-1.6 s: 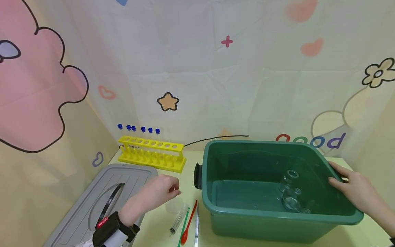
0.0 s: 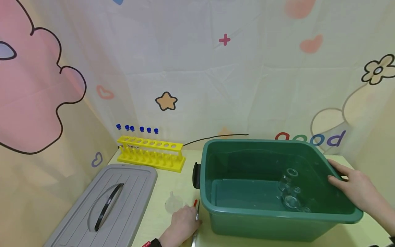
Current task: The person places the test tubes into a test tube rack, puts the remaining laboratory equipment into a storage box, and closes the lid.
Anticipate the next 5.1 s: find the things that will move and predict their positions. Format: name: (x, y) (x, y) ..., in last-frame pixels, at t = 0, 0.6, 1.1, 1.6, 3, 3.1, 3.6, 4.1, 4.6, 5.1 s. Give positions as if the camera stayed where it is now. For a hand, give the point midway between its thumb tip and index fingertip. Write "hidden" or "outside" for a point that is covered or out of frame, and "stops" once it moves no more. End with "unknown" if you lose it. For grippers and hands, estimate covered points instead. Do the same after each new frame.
metal tweezers: (197, 223) (197, 221) (197, 223) hidden (168, 183) (169, 179) (191, 159) (221, 156) (235, 166) (238, 175)
left hand: (199, 216) (198, 214) (200, 212) (194, 210) (175, 170) (176, 166) (195, 147) (223, 146) (240, 156) (243, 159)

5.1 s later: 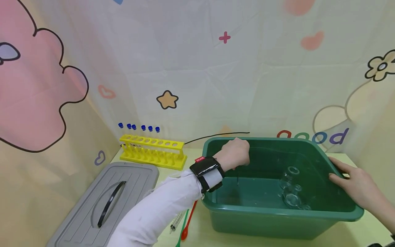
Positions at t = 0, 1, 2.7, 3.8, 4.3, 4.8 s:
metal tweezers: (238, 173) (250, 182) (274, 197) hidden (273, 202) (271, 194)
left hand: (243, 158) (254, 164) (273, 184) unknown

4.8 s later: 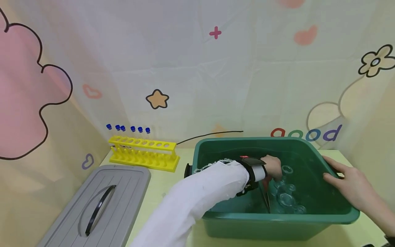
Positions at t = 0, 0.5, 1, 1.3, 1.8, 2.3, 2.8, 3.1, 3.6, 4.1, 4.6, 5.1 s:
green plastic spoon: (160, 245) (160, 245) (160, 245) (160, 245) (160, 245) (160, 245) (160, 245) (160, 245) (160, 245) (160, 245) outside outside
left hand: (273, 173) (269, 161) (237, 149) (208, 154) (182, 173) (185, 196) (187, 211) (186, 212) (181, 211) stops

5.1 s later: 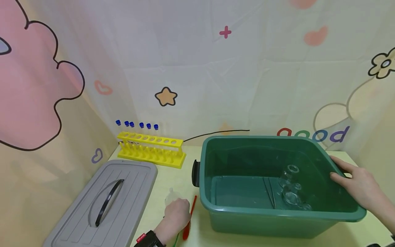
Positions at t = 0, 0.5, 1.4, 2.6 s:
green plastic spoon: (178, 233) (170, 214) (187, 152) (261, 161)
left hand: (189, 208) (178, 191) (193, 135) (258, 147)

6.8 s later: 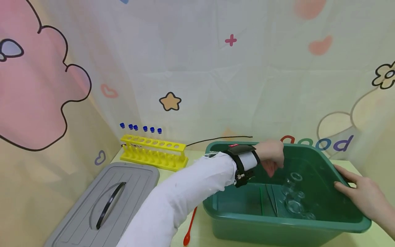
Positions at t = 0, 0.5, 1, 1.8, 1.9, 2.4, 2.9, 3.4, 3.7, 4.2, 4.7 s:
red plastic spoon: (192, 223) (192, 223) (192, 223) (192, 223) (192, 223) (191, 224) (191, 223) (188, 210) (182, 196) (179, 159) (215, 145)
left hand: (277, 164) (248, 151) (207, 154) (197, 206) (197, 207) (196, 208) (196, 207) (192, 202) (187, 189) (185, 153) (219, 140)

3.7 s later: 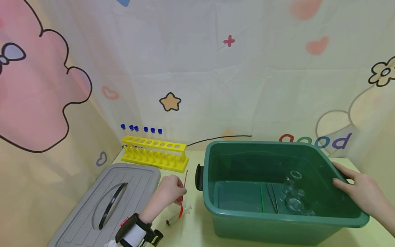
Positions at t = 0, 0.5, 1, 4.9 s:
red plastic spoon: (183, 195) (180, 158) (215, 143) (257, 199)
left hand: (188, 188) (185, 153) (219, 139) unknown

